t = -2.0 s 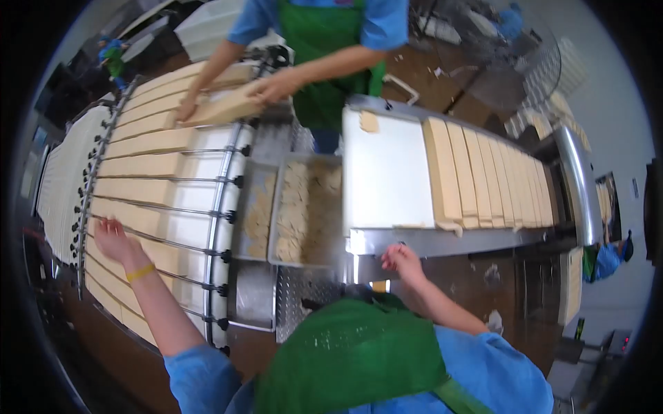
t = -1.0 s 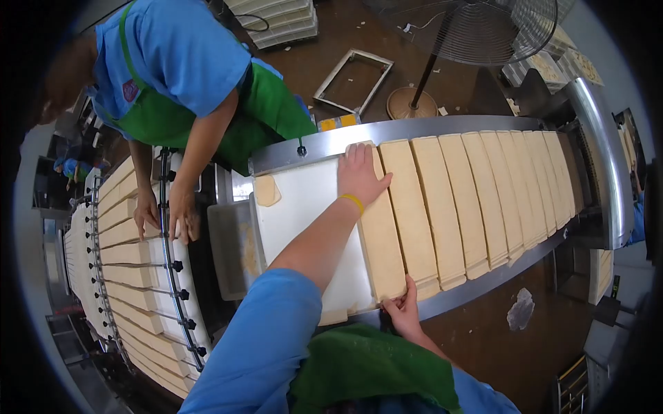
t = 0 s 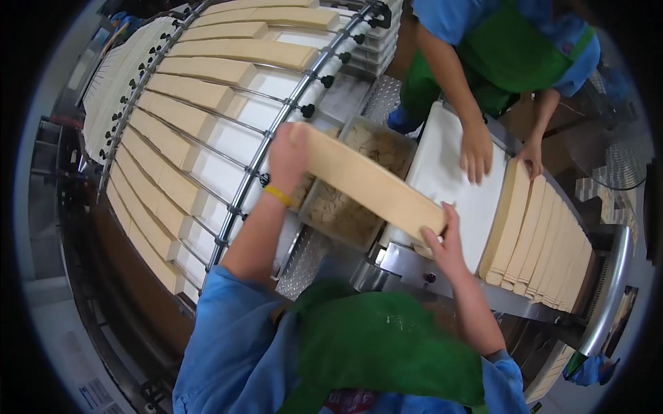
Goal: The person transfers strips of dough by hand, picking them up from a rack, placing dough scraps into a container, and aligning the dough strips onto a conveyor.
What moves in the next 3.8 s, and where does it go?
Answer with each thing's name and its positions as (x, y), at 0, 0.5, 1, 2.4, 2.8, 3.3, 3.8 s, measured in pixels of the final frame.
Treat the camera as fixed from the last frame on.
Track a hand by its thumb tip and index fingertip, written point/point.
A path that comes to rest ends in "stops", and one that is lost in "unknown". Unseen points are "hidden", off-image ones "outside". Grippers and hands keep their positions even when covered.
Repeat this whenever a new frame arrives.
stacked dough strip: (371, 184) (241, 147) (219, 143) (210, 127) stops
stacked dough strip: (525, 231) (525, 231) (525, 231) (525, 231) (525, 231) (480, 208) (468, 206)
left hand: (303, 127)/(296, 127) (224, 133)/(220, 134) (230, 154)/(225, 146) (280, 186)/(281, 184) (421, 207)/(419, 206) (498, 180)/(501, 172) (498, 165)/(497, 142)
right hand: (424, 232)/(442, 205) (283, 164)/(285, 149) (276, 178)/(279, 169) (366, 244)/(364, 239) (467, 281)/(475, 277) (472, 268)/(483, 261) (470, 266)/(479, 253)

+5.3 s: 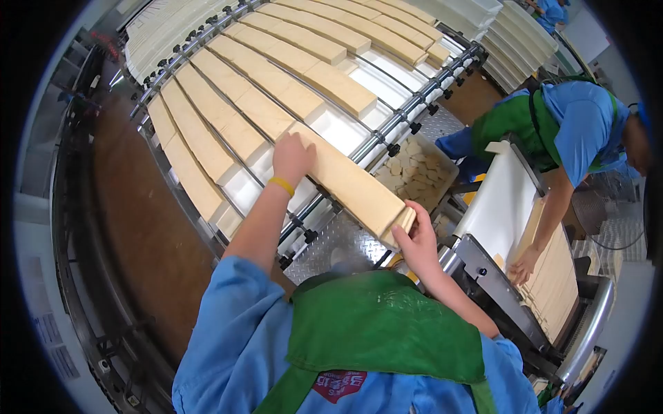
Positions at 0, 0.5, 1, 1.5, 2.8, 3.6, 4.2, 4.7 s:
stacked dough strip: (345, 181) (334, 176) (293, 192) (281, 177) (255, 138) stops
stacked dough strip: (536, 250) (536, 250) (536, 250) (536, 250) (528, 240) (518, 225) (490, 208) (392, 166)
left hand: (313, 144)/(299, 144) (345, 181)/(331, 164) (268, 160)/(270, 160) (267, 154)/(246, 149) (533, 222)/(533, 219) (531, 193)/(527, 172) (475, 160)/(457, 143) (334, 120)/(327, 125)
right hand: (393, 228)/(407, 202) (389, 228)/(400, 206) (316, 225)/(319, 217) (311, 207)/(309, 204) (515, 282)/(521, 280) (518, 273)/(527, 263) (508, 256)/(524, 237) (458, 212)/(458, 197)

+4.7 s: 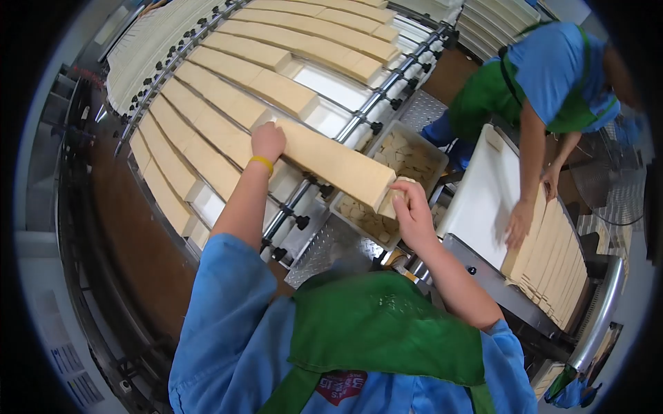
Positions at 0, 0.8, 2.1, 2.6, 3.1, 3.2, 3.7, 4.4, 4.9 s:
stacked dough strip: (331, 162) (233, 200) (232, 182) hidden hidden hidden hidden hidden hidden
stacked dough strip: (538, 244) (538, 244) (538, 244) (538, 244) (514, 227) (512, 228) (491, 214) (443, 190) (377, 147)
left hand: (278, 127)/(275, 132) (235, 181)/(230, 177) (336, 177)/(336, 172) (502, 221)/(501, 218) (542, 206)/(544, 197) (547, 203)/(549, 191) (524, 176)/(520, 155) (449, 140)/(427, 129) (325, 107)/(315, 112)
right hand: (395, 200)/(394, 184) (290, 231)/(285, 213) (427, 252)/(423, 246) (509, 283)/(514, 281) (507, 268)/(512, 267) (506, 268)/(511, 267) (506, 263)/(514, 255) (493, 244)/(510, 220) (448, 179)/(454, 155)

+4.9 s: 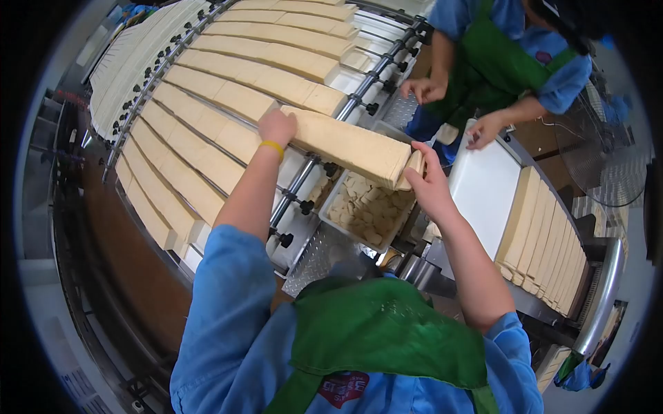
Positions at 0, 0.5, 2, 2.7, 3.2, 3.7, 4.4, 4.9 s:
stacked dough strip: (347, 146) (351, 142) (269, 124) (269, 124) (269, 124) (269, 124) hidden hidden
stacked dough strip: (526, 224) (526, 224) (526, 224) (526, 224) (526, 224) (526, 224) (526, 224) (504, 210)
left hand: (288, 114)/(280, 119) (333, 136)/(316, 124) (204, 230)/(202, 229) (456, 194)/(454, 191) (466, 220)/(463, 217) (404, 216)/(399, 214) (440, 216)/(435, 216) (525, 191)/(526, 185)
right hand: (407, 170)/(413, 145) (393, 173)/(396, 149) (280, 269)/(277, 272) (489, 277)/(490, 272) (499, 274)/(500, 268) (496, 276)/(505, 267) (505, 271)/(510, 264) (502, 267)/(506, 255)

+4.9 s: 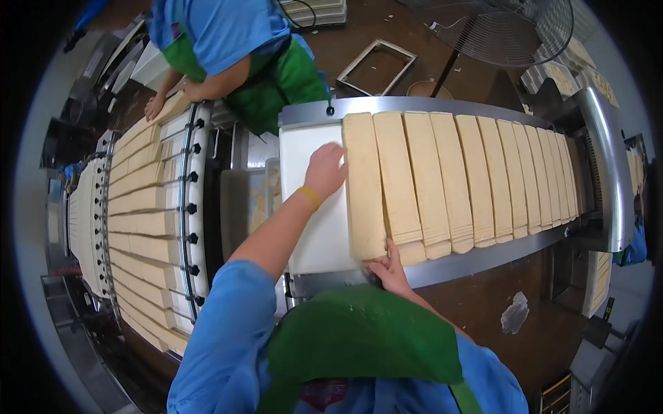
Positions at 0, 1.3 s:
stacked dough strip: (364, 186) (230, 277)
left hand: (345, 163)/(344, 155) (185, 267)/(172, 262)
right hand: (372, 263)/(388, 238) (286, 299)/(284, 268)

